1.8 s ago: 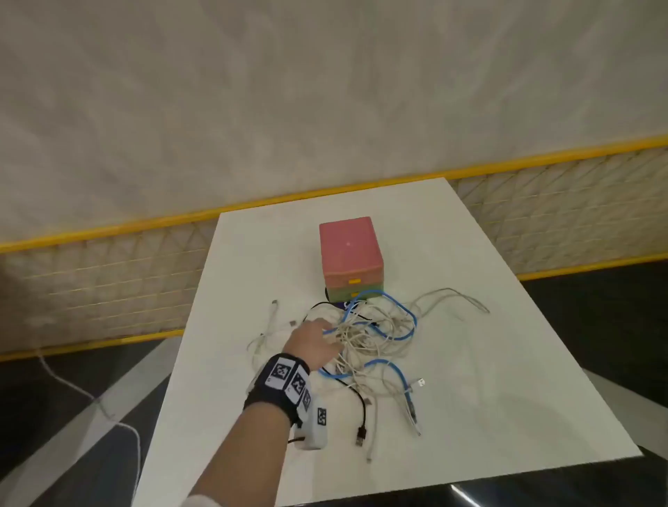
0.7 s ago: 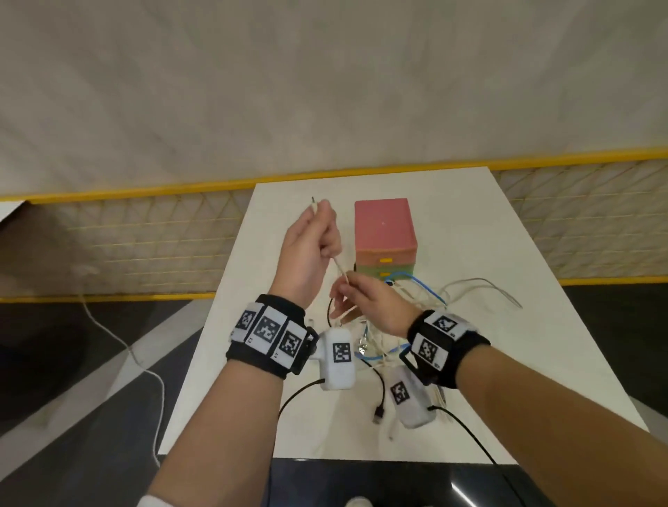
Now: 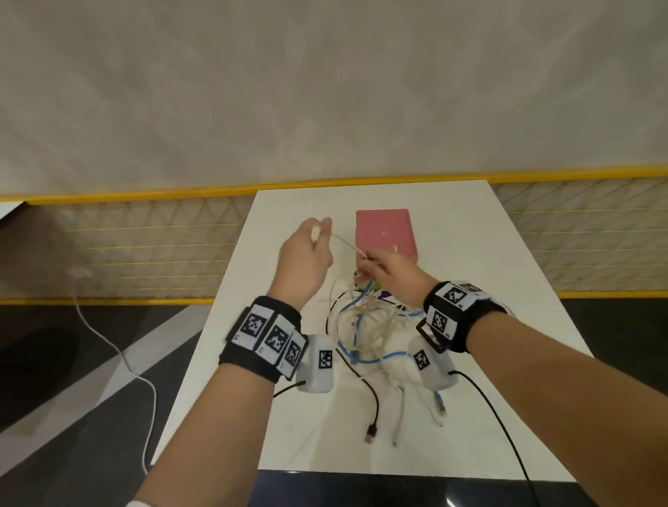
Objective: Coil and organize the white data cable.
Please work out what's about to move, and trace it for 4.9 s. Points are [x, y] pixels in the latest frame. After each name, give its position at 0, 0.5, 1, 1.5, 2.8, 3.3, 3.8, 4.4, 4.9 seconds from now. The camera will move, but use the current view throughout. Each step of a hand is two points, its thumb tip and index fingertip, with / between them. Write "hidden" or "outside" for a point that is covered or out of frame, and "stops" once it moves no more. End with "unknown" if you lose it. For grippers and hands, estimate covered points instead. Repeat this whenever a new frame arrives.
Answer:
white data cable: [342, 240] [340, 241] [306, 229] [332, 206] [335, 231] [331, 232] [308, 234] [305, 264] [340, 238]
left hand: [328, 216]/[331, 234] [360, 237]/[346, 244] [348, 224]/[347, 198] [318, 207]/[324, 186] [364, 236]/[364, 229] [352, 243]/[347, 248] [302, 245]/[304, 229] [290, 235]/[302, 231] [331, 204]/[349, 209]
right hand: [361, 262]/[360, 273] [359, 238]/[349, 242] [366, 237]/[361, 246] [377, 250]/[378, 252] [372, 259]/[364, 268] [351, 257]/[349, 249] [354, 216]/[337, 178] [360, 247]/[369, 260] [345, 267]/[350, 270]

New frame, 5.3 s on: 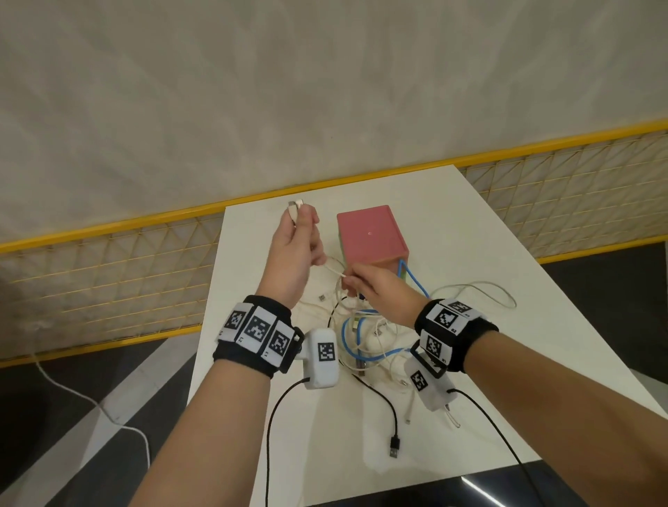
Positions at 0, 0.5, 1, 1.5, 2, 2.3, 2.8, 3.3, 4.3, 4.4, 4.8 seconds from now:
white data cable: [329, 261] [343, 243] [355, 232] [354, 235] [359, 242] [330, 221] [326, 224] [312, 234] [302, 280] [305, 274] [318, 245]
left hand: [306, 207]/[317, 222] [355, 239]/[341, 256] [362, 225]/[351, 230] [365, 230]/[358, 236] [369, 237]/[370, 231] [292, 203]/[301, 192] [307, 217]/[303, 227] [314, 231]/[289, 168] [288, 255]/[290, 266] [275, 253]/[285, 266] [302, 220]/[298, 223]
right hand: [348, 278]/[346, 290] [359, 244]/[368, 259] [373, 234]/[378, 248] [372, 237]/[376, 251] [369, 242]/[368, 259] [383, 254]/[386, 271] [373, 260]/[379, 271] [327, 223]/[334, 235] [331, 271]/[332, 269] [329, 251]/[333, 251] [341, 269]/[349, 273]

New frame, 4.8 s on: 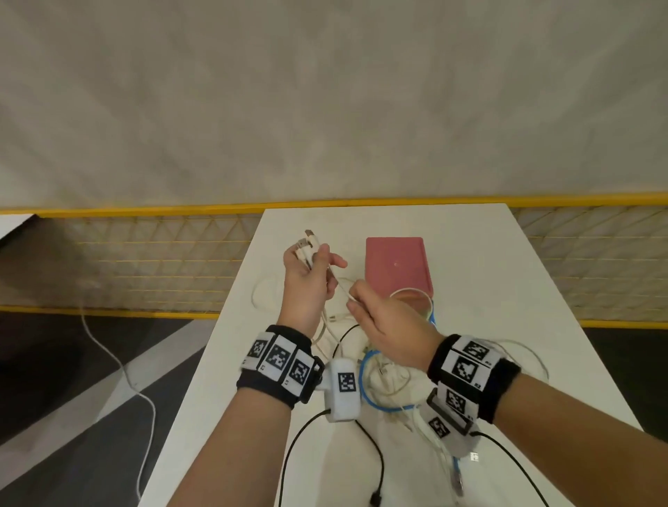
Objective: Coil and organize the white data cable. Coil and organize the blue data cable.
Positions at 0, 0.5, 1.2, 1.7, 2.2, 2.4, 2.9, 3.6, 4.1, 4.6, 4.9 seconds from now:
white data cable: [332, 274] [329, 294] [332, 254] [349, 255] [376, 263] [357, 266] [350, 244] [317, 285] [298, 301] [301, 304] [314, 300]
blue data cable: [376, 392] [376, 392] [376, 392] [376, 392] [376, 392] [376, 392] [376, 392] [376, 392] [414, 353] [398, 388] [392, 391]
left hand: [321, 245]/[318, 247] [319, 218]/[326, 217] [300, 229]/[298, 218] [330, 232]/[323, 251] [368, 249]/[359, 260] [340, 238]/[340, 230] [314, 229]/[312, 218] [328, 280]/[301, 235] [320, 310]/[317, 317] [305, 316]/[312, 321] [355, 307]/[359, 310]
right hand: [349, 305]/[357, 310] [364, 320]/[373, 332] [404, 292]/[409, 312] [412, 289]/[412, 308] [400, 283]/[401, 299] [403, 285]/[407, 301] [414, 285]/[417, 301] [366, 265]/[350, 232] [365, 390]/[352, 391] [352, 353]/[349, 352] [351, 329]/[344, 325]

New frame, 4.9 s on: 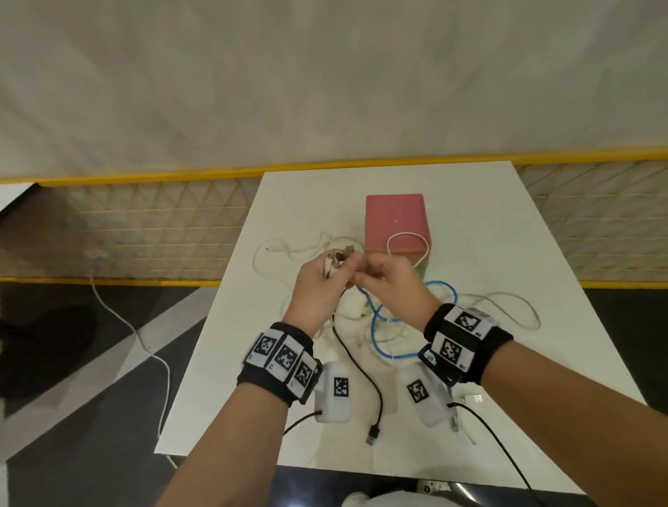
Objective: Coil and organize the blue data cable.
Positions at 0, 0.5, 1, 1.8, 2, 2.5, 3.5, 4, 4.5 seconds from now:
white data cable: [313, 249] [326, 263] [337, 257] [336, 268] [345, 266] [346, 261] [351, 299] [350, 299] [345, 300]
blue data cable: [386, 319] [373, 281] [406, 287] [392, 227] [414, 245] [403, 232] [389, 281] [381, 280] [377, 290]
left hand: [353, 254]/[358, 258] [309, 196]/[323, 221] [378, 251]/[354, 264] [332, 179]/[316, 202] [365, 210]/[351, 177] [347, 191]/[335, 188] [409, 238]/[398, 223] [386, 224]/[364, 242] [382, 233]/[364, 247]
right hand: [349, 275]/[342, 271] [371, 283]/[370, 296] [382, 249]/[387, 263] [426, 259]/[424, 270] [419, 255]/[423, 269] [424, 248]/[433, 263] [426, 259]/[425, 270] [425, 272]/[415, 265] [405, 263]/[402, 255]

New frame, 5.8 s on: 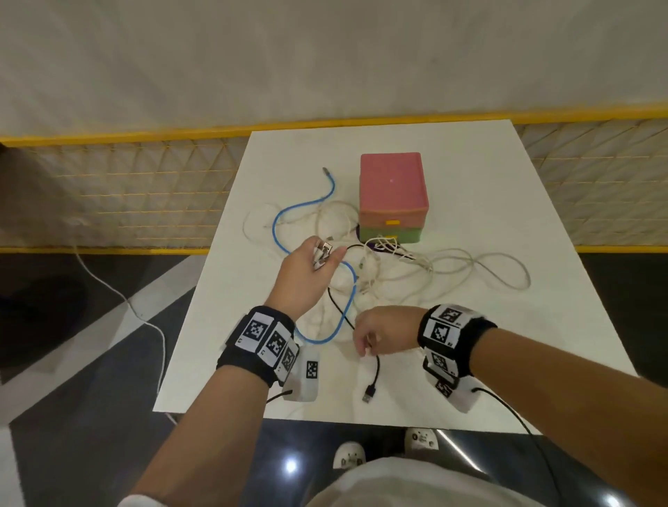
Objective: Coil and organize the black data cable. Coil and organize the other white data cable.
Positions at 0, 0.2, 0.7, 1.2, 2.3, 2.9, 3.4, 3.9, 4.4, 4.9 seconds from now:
white data cable: [318, 222] [316, 228] [314, 226] [311, 220] [337, 246] [322, 240] [308, 216] [313, 219] [324, 211] [337, 235]
blue data cable: [313, 256] [316, 261] [313, 261] [298, 242] [321, 245] [322, 256] [310, 254] [314, 254] [301, 236] [305, 239]
black data cable: [350, 322] [351, 328] [341, 296] [370, 264] [390, 199] [305, 189] [290, 211] [290, 214] [315, 206] [346, 181]
white data cable: [428, 267] [428, 267] [428, 267] [428, 267] [428, 267] [428, 267] [395, 257] [394, 257] [405, 232] [398, 220]
left hand: [343, 246]/[325, 263] [337, 265]/[322, 279] [326, 241]/[326, 256] [377, 217]/[373, 226] [377, 199]/[357, 207] [325, 204]/[260, 157] [323, 232]/[316, 235] [329, 232]/[320, 242] [372, 208]/[372, 212] [363, 166]/[360, 189]
right hand: [375, 345]/[363, 353] [383, 370]/[369, 367] [372, 295]/[371, 299] [369, 246]/[361, 244] [390, 207]/[393, 222] [354, 189]/[337, 151] [381, 290]/[361, 288] [369, 289]/[366, 288] [382, 208]/[387, 199] [370, 239]/[367, 257]

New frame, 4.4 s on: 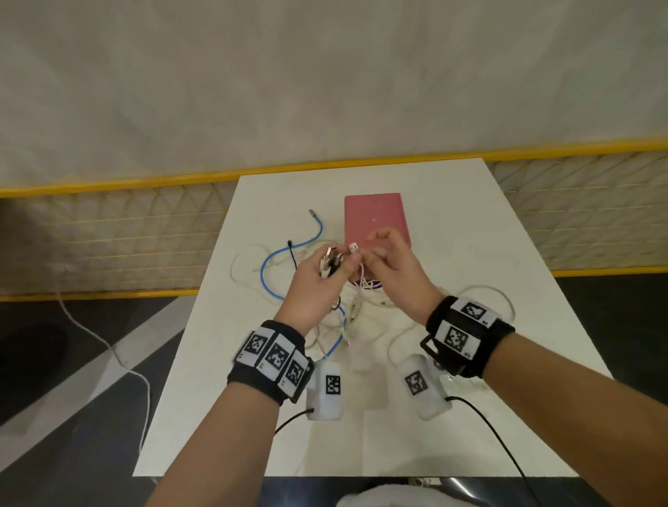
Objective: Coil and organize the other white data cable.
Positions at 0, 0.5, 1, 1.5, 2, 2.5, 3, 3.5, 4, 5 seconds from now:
white data cable: [308, 256] [322, 280] [320, 317] [327, 316] [325, 316] [324, 310] [321, 308] [323, 312] [326, 310] [318, 312]
blue data cable: [287, 282] [290, 285] [289, 278] [290, 278] [290, 283] [319, 301] [315, 303] [318, 304] [320, 303] [314, 301]
black data cable: [295, 261] [320, 239] [299, 263] [295, 267] [331, 251] [307, 239] [298, 233] [321, 242] [329, 242] [314, 250]
white data cable: [376, 291] [364, 285] [389, 272] [385, 276] [383, 259] [378, 255] [369, 252] [375, 258] [383, 248] [358, 254]
left hand: [354, 252]/[355, 256] [343, 215]/[342, 236] [375, 264]/[355, 275] [381, 257]/[372, 257] [359, 238]/[352, 217] [327, 223]/[319, 220] [317, 214]/[307, 220] [342, 229]/[335, 214] [348, 231]/[341, 204] [333, 236]/[322, 217]
right hand: [364, 251]/[368, 242] [354, 281]/[352, 300] [390, 246]/[391, 262] [374, 256]/[381, 270] [388, 253]/[387, 271] [389, 259]/[389, 279] [401, 259]/[394, 276] [400, 258]/[394, 272] [406, 260]/[402, 272] [390, 252]/[395, 270]

